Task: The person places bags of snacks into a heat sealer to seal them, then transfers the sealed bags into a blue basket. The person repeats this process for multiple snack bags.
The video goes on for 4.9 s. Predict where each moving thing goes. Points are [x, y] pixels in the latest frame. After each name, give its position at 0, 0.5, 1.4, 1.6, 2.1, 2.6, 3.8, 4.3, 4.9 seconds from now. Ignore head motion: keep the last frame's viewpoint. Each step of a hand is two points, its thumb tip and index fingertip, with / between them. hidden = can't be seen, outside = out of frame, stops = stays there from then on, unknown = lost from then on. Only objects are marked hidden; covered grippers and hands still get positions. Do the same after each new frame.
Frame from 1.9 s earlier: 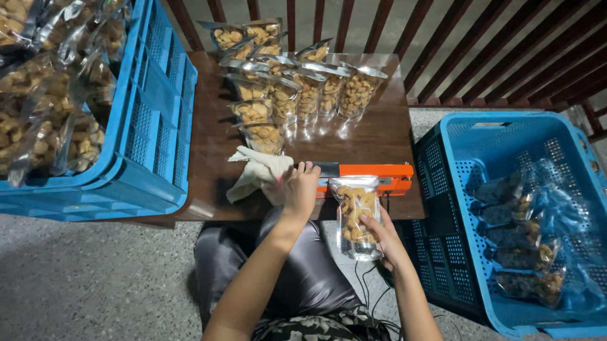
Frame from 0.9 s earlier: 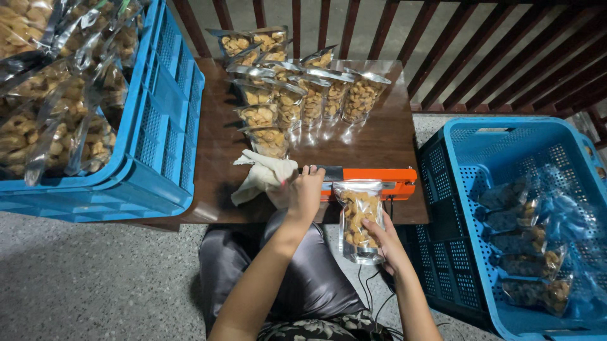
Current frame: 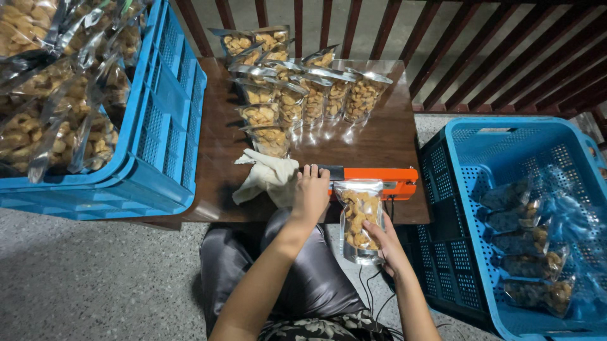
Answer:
clear snack pouch: [361, 222] [371, 230] [570, 235] [564, 197] [504, 185] [509, 169] [499, 171] stops
clear snack pouch: [270, 142] [270, 142] [270, 142] [270, 142] [270, 142] [270, 142] [279, 135] [360, 222] [361, 219]
orange heat sealer arm with black handle: [362, 174] [374, 168] [374, 168] [374, 168] [374, 168] [374, 168] [374, 168] [374, 168] [370, 170]
left hand: [321, 183]/[321, 171] [355, 202]/[334, 170] [544, 239]/[605, 203] [553, 215]/[568, 187] [502, 202]/[508, 197] [499, 198]/[506, 192] [277, 122]/[280, 111] [352, 160]/[352, 147] [328, 167]/[327, 157]
right hand: [366, 223]/[371, 207] [381, 239]/[384, 219] [587, 241]/[601, 215] [575, 200]/[597, 180] [516, 174]/[522, 164] [522, 159]/[549, 142] [345, 182]/[343, 169] [358, 229]/[370, 203] [369, 210]/[361, 206]

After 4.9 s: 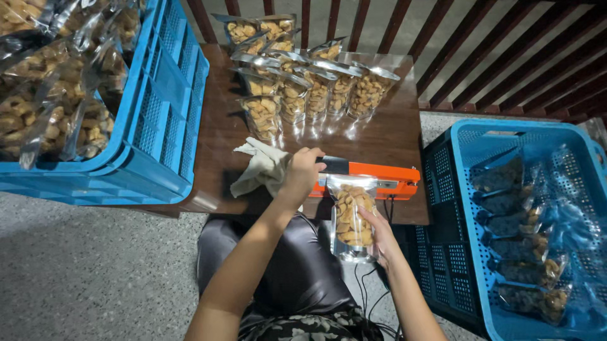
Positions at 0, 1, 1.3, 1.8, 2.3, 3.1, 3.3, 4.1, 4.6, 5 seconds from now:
clear snack pouch: [354, 218] [356, 220] [356, 219] [354, 220] [352, 221] [353, 223] [353, 222] [392, 236] [535, 223] [546, 179]
left hand: [323, 165]/[323, 154] [317, 167]/[318, 159] [316, 163]/[317, 158] [315, 166]/[316, 158] [315, 170]/[312, 159] [312, 165]/[316, 158] [314, 165]/[317, 158] [379, 231]/[370, 205] [485, 240]/[524, 187] [517, 194]/[528, 167]
right hand: [362, 210]/[354, 206] [363, 211]/[356, 205] [362, 210]/[357, 204] [360, 211]/[354, 204] [359, 215]/[355, 207] [360, 215]/[357, 209] [361, 215]/[356, 209] [406, 240]/[402, 214] [558, 249]/[570, 192] [551, 188]/[577, 160]

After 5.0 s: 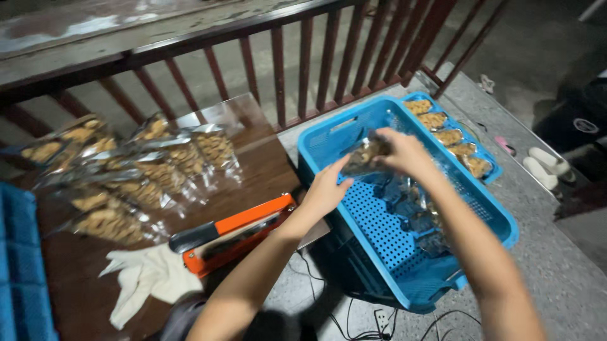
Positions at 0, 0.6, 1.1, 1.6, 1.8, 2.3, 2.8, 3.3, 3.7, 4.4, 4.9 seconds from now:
clear snack pouch: [366, 156] [410, 243] [425, 240] [422, 249] stops
clear snack pouch: [112, 225] [112, 225] [112, 225] [112, 225] [94, 230] [78, 241] [232, 274] [256, 272] [253, 275] stops
left hand: [352, 180]/[348, 155] [365, 229]/[371, 222] [369, 244]/[374, 235] [218, 215]/[218, 207] [83, 236]/[71, 217] [31, 239]/[25, 228] [147, 242]/[132, 220] [188, 244]/[181, 240] [189, 246]/[183, 247] [186, 253]/[189, 246] [181, 251]/[185, 244]
right hand: [374, 160]/[377, 131] [410, 225]/[408, 222] [428, 227]/[439, 221] [251, 212]/[249, 202] [185, 232]/[183, 223] [126, 252]/[122, 218] [211, 299]/[216, 250] [242, 270]/[241, 261] stops

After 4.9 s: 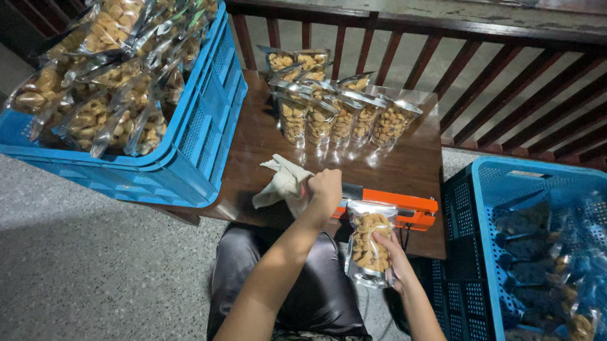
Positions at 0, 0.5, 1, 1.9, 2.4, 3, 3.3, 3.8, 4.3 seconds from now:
clear snack pouch: [371, 242] [371, 242] [372, 241] [483, 247] [552, 279] [545, 323] [539, 326] stops
left hand: [331, 185]/[335, 182] [332, 181]/[337, 180] [337, 184]/[337, 178] [460, 265]/[470, 225] [527, 252]/[534, 234] [517, 284]/[522, 280] [488, 239]/[494, 236] [338, 125]/[344, 108] [323, 114]/[330, 105]
right hand: [376, 233]/[374, 224] [375, 233]/[374, 224] [379, 233]/[372, 223] [503, 277]/[521, 222] [556, 278]/[582, 270] [548, 307]/[560, 312] [547, 255]/[551, 253] [376, 159]/[373, 151] [355, 153]/[355, 146]

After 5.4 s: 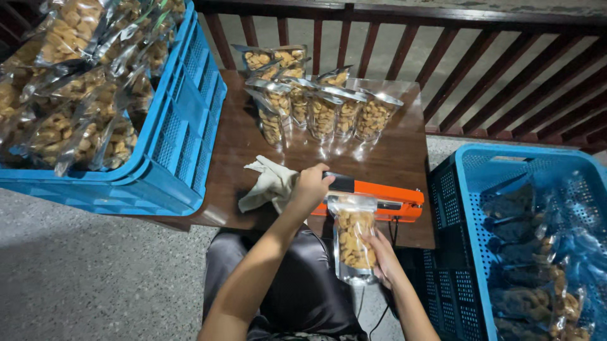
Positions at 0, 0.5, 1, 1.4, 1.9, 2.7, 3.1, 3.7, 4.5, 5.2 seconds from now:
clear snack pouch: [355, 239] [359, 235] [361, 236] [361, 235] [362, 236] [362, 236] [361, 235] [362, 236] [412, 257] [585, 245]
left hand: [332, 178]/[327, 168] [327, 181]/[321, 171] [326, 183]/[319, 174] [326, 182]/[320, 174] [325, 183]/[319, 176] [326, 182]/[320, 176] [325, 182]/[320, 174] [325, 183]/[320, 177] [412, 256]/[394, 211] [560, 250]/[584, 206]
right hand: [366, 237]/[361, 228] [369, 231]/[363, 223] [370, 230]/[365, 224] [369, 230]/[365, 225] [368, 231]/[365, 225] [369, 231]/[364, 226] [369, 230]/[366, 225] [371, 231]/[365, 226] [423, 265]/[428, 241] [601, 268]/outside

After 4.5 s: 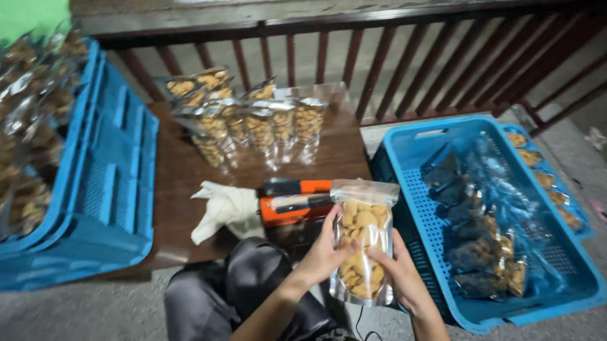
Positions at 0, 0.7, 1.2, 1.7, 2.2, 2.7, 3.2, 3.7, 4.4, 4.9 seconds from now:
clear snack pouch: [363, 244] [491, 194] [464, 222] [473, 231] stops
clear snack pouch: [261, 131] [261, 131] [261, 131] [261, 131] [261, 131] [255, 136] [267, 144] [326, 259] [317, 237] [317, 236]
left hand: [358, 243]/[336, 207] [476, 204]/[483, 163] [437, 218]/[441, 206] [391, 177]/[395, 168] [251, 122]/[253, 113] [246, 118]/[246, 115] [246, 124]/[248, 107] [281, 187]/[277, 178] [269, 195]/[264, 185] [268, 197]/[265, 187]
right hand: [370, 249]/[372, 226] [505, 211]/[519, 185] [468, 216]/[473, 212] [440, 184]/[446, 178] [296, 170]/[294, 161] [289, 172]/[288, 163] [270, 174]/[286, 140] [333, 245]/[324, 243] [320, 223]/[317, 214] [321, 222]/[318, 211]

